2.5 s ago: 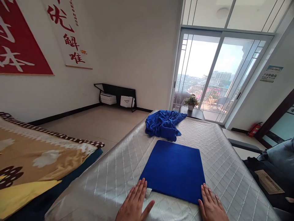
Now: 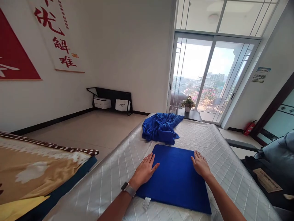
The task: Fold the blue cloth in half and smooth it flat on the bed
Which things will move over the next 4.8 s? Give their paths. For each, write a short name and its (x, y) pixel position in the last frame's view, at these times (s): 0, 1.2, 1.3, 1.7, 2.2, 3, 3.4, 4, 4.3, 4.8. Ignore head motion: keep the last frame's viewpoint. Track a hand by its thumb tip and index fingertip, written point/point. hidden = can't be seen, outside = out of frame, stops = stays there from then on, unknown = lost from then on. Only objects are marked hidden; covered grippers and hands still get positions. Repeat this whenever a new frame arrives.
left hand: (159, 165)/(155, 155) (202, 162)/(198, 155) (197, 161)/(194, 154) (168, 152)/(164, 145) unknown

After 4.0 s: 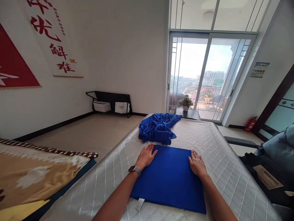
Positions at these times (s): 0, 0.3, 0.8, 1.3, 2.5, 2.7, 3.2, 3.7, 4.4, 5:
left hand: (157, 151)/(155, 145) (160, 150)/(157, 144) (197, 155)/(198, 153) (188, 155)/(186, 149) (159, 151)/(156, 145) (159, 151)/(155, 145) unknown
right hand: (189, 158)/(192, 151) (190, 158)/(193, 151) (193, 162)/(193, 153) (191, 158)/(192, 152) (189, 157)/(192, 151) (189, 157)/(192, 151) (188, 160)/(192, 154) (188, 164)/(192, 157) (190, 166)/(192, 158) unknown

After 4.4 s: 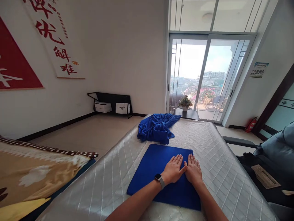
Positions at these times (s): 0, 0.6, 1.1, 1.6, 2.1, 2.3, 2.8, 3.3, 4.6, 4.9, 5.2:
left hand: (186, 168)/(184, 158) (153, 159)/(151, 151) (153, 159)/(150, 151) (154, 159)/(150, 150) (195, 184)/(193, 169) (187, 180)/(186, 166) (153, 172)/(149, 160) (151, 172)/(147, 160) (163, 195)/(164, 176) (141, 193)/(142, 176) (140, 192)/(141, 175)

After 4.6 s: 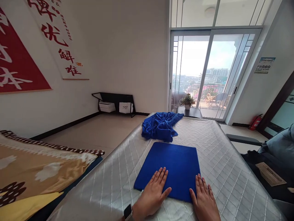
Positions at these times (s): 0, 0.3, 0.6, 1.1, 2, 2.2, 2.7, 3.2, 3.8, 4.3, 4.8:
left hand: (169, 190)/(169, 172) (148, 188)/(149, 173) (147, 187)/(147, 172) (154, 181)/(148, 167) (165, 160)/(161, 151) (158, 157)/(154, 149) (157, 157)/(154, 149) (158, 156)/(155, 149) (199, 158)/(197, 150) (180, 154)/(179, 147) (163, 148)/(159, 143)
right hand: (191, 192)/(196, 178) (190, 192)/(194, 179) (189, 183)/(193, 172) (188, 167)/(192, 159) (189, 166)/(193, 158) (188, 167)/(193, 158) (189, 155)/(192, 149) (190, 154)/(193, 148) (194, 158)/(194, 150) (191, 154)/(194, 148) unknown

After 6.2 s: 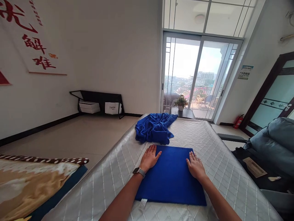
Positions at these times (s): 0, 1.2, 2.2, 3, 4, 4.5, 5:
left hand: (161, 153)/(157, 147) (177, 160)/(173, 152) unknown
right hand: (187, 160)/(190, 153) (190, 161)/(192, 154) (189, 166)/(192, 158) (192, 172)/(192, 162) (190, 169)/(193, 161) (191, 178)/(193, 167) (192, 180)/(195, 169)

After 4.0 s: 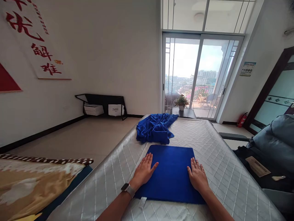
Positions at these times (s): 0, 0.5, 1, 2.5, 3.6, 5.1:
left hand: (157, 164)/(153, 155) (157, 165)/(152, 155) (162, 166)/(156, 156) (154, 178)/(150, 164) (162, 204)/(163, 183) (170, 191)/(167, 173)
right hand: (188, 168)/(191, 159) (189, 176)/(192, 166) (191, 179)/(193, 168) (190, 184)/(193, 172) (191, 191)/(194, 178) (189, 168)/(192, 159)

